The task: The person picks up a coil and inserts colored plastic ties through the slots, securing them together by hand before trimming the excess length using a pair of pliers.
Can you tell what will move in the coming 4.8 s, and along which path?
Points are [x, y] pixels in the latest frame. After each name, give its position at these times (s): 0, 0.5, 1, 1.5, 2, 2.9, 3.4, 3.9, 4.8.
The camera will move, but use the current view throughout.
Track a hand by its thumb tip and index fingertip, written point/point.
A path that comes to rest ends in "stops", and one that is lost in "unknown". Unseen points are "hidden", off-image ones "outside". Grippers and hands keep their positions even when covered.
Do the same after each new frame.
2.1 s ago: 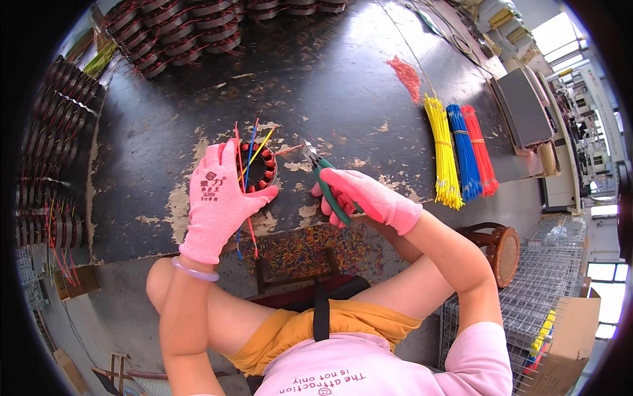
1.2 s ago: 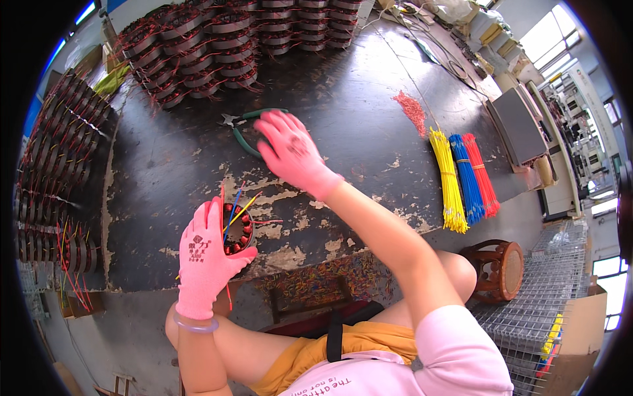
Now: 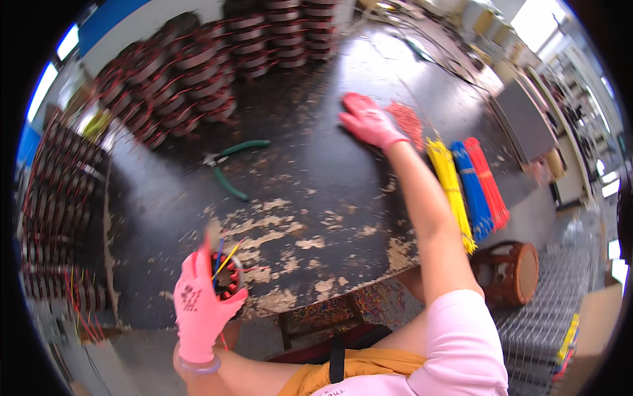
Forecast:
green-handled pliers: [225, 163] [225, 163] [225, 163] [225, 163] [225, 163] [229, 159] [153, 220] [110, 271] [117, 258]
coil with three colored ties: [222, 277] [204, 266] [79, 285] [78, 280] [76, 278] [69, 288] stops
left hand: [238, 295]/[207, 245] [229, 281]/[185, 236] [77, 297]/[52, 270] [89, 291]/[58, 262] [86, 290]/[56, 265] [174, 267]/[151, 241] [149, 262]/[141, 250] [114, 294]/[111, 282] [118, 283]/[115, 272]
right hand: [342, 117]/[346, 98] [337, 175]/[336, 145] [332, 222]/[323, 189] [335, 223]/[325, 191] [323, 230]/[318, 195] [262, 149]/[261, 134] [180, 212]/[181, 202] [130, 287]/[116, 260] [334, 126]/[347, 101]

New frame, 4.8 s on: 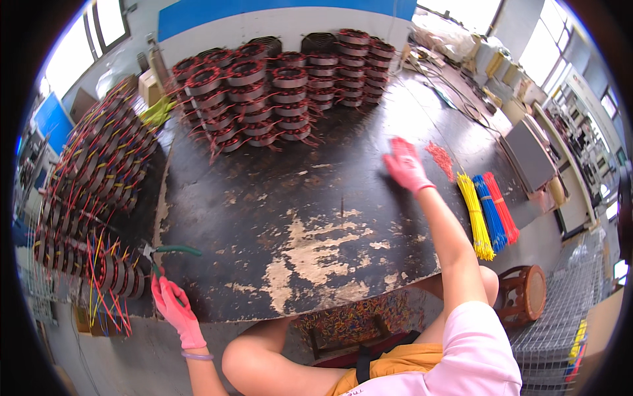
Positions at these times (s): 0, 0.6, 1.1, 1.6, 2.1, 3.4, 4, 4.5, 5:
green-handled pliers: [158, 255] [141, 264] [147, 261] [152, 266] [159, 268] [207, 197] [205, 199] [223, 204] [223, 204]
stack of coils: [292, 112] [292, 112] [292, 112] [292, 112] [287, 117] [298, 164] stops
red-wound coil: [289, 77] [289, 77] [289, 77] [289, 77] [286, 81] [300, 133] [311, 131] [378, 250] [366, 260]
left hand: [160, 280]/[156, 268] [144, 287]/[141, 277] [148, 285]/[144, 275] [152, 286]/[151, 276] [155, 288]/[152, 278] [197, 207]/[198, 206] [201, 206]/[180, 204] [372, 269]/[370, 245] [351, 280]/[359, 259]
right hand: [378, 161]/[387, 142] [378, 179]/[382, 155] [315, 161]/[321, 140] [316, 126]/[313, 116] [294, 134]/[295, 111] [290, 173]/[316, 153] [306, 157]/[308, 140] [359, 276]/[361, 263] [474, 242]/[478, 247]

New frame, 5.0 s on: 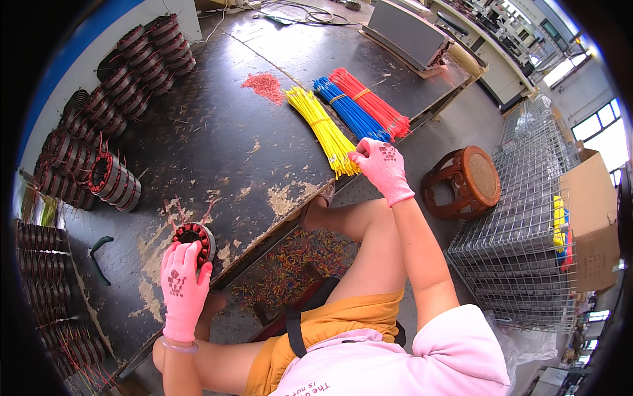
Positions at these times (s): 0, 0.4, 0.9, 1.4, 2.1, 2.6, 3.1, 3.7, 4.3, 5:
red-wound coil: [193, 245] [196, 246] [195, 245] [191, 261] [202, 268] [197, 271] stops
yellow tie: hidden hidden [343, 131] [225, 171] [182, 271] [182, 264] [189, 265] [184, 270] stops
left hand: [204, 264]/[196, 243] [214, 263]/[200, 243] [214, 260]/[200, 241] [203, 277]/[181, 249] [203, 250]/[201, 242] [200, 242]/[199, 234] [207, 246]/[203, 233] [202, 248]/[198, 235] [203, 249]/[197, 238] [209, 250]/[206, 239]
right hand: [349, 154]/[361, 157] [359, 153]/[366, 156] [366, 148]/[373, 150] [307, 207]/[311, 202] [239, 265]/[241, 259] [221, 247]/[218, 240] [240, 233]/[236, 227] [235, 261]/[233, 253] [225, 241]/[219, 238] [221, 236]/[216, 229]

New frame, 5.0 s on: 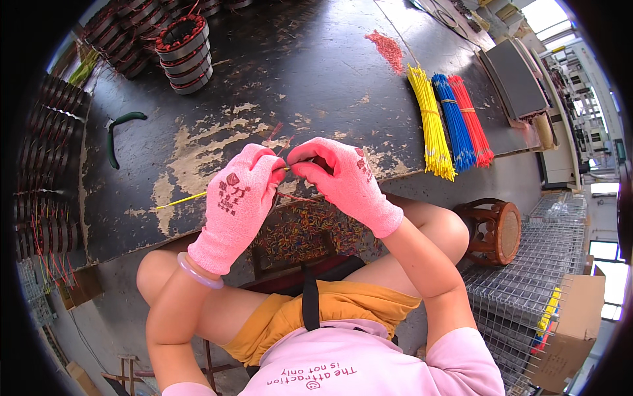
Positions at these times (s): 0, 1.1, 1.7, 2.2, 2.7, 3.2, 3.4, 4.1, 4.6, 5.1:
yellow tie: [228, 189] [246, 186] [243, 185] [241, 186] [242, 186] [244, 185] [242, 186] [225, 194] [239, 185] [233, 186]
left hand: [272, 178]/[277, 164] [285, 181]/[283, 173] [287, 181]/[285, 175] [284, 183]/[285, 176] [284, 184]/[286, 177] [284, 184]/[287, 176] [284, 184]/[285, 176] [253, 171]/[262, 156] [254, 167]/[260, 155] [251, 166]/[255, 153]
right hand: [299, 169]/[294, 160] [302, 177]/[303, 167] [304, 172]/[301, 183] [325, 151]/[327, 167] [301, 175]/[300, 181] [302, 171]/[298, 182] [303, 185]/[304, 166] [287, 178]/[300, 181] [471, 157]/[478, 172] [463, 156]/[466, 157]

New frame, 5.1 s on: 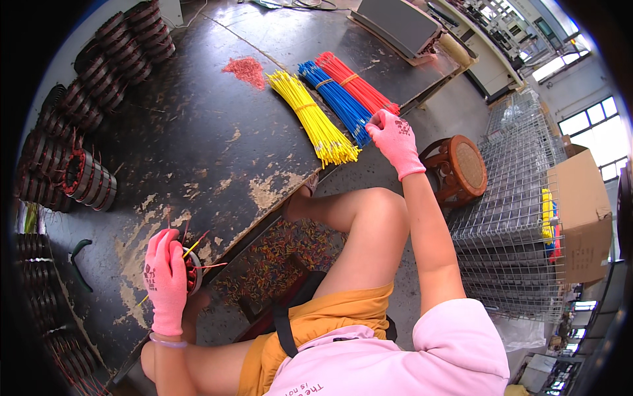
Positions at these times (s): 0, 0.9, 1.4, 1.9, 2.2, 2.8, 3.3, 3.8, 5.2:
blue tie: hidden [369, 115] [174, 285] [153, 282] [167, 268] [165, 276] [171, 273] stops
left hand: [173, 247]/[173, 234] [177, 247]/[167, 228] [208, 278]/[210, 258] [172, 265]/[166, 252] [178, 243]/[172, 228] [190, 252]/[185, 244] [200, 247]/[191, 242] stops
right hand: [367, 126]/[373, 124] [415, 142]/[416, 142] [241, 266]/[248, 256] [226, 224]/[223, 214] [194, 235]/[199, 236] [203, 237]/[196, 233] [198, 231]/[198, 230] [210, 241]/[200, 228] [214, 238]/[202, 226]

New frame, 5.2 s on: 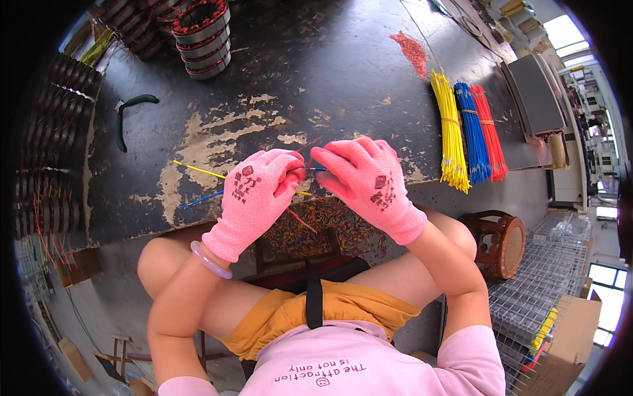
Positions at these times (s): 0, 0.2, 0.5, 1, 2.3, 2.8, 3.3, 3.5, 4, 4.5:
blue tie: [252, 184] [250, 184] [254, 183] [256, 183] [251, 186] [252, 185] [240, 187] [249, 185] [267, 182] [267, 182]
left hand: [291, 177]/[294, 170] [295, 177]/[296, 169] [295, 179]/[297, 170] [299, 180]/[299, 171] [299, 182]/[301, 172] [298, 183]/[301, 173] [268, 165]/[277, 144] [273, 163]/[283, 138] [262, 162]/[274, 140] [261, 162]/[271, 140]
right hand: [320, 179]/[320, 160] [313, 176]/[312, 181] [322, 177]/[319, 166] [318, 170]/[321, 159] [316, 183]/[315, 190] [323, 170]/[317, 183] [304, 176]/[317, 181] [302, 176]/[313, 175] [498, 165]/[506, 166] [500, 161]/[503, 162]

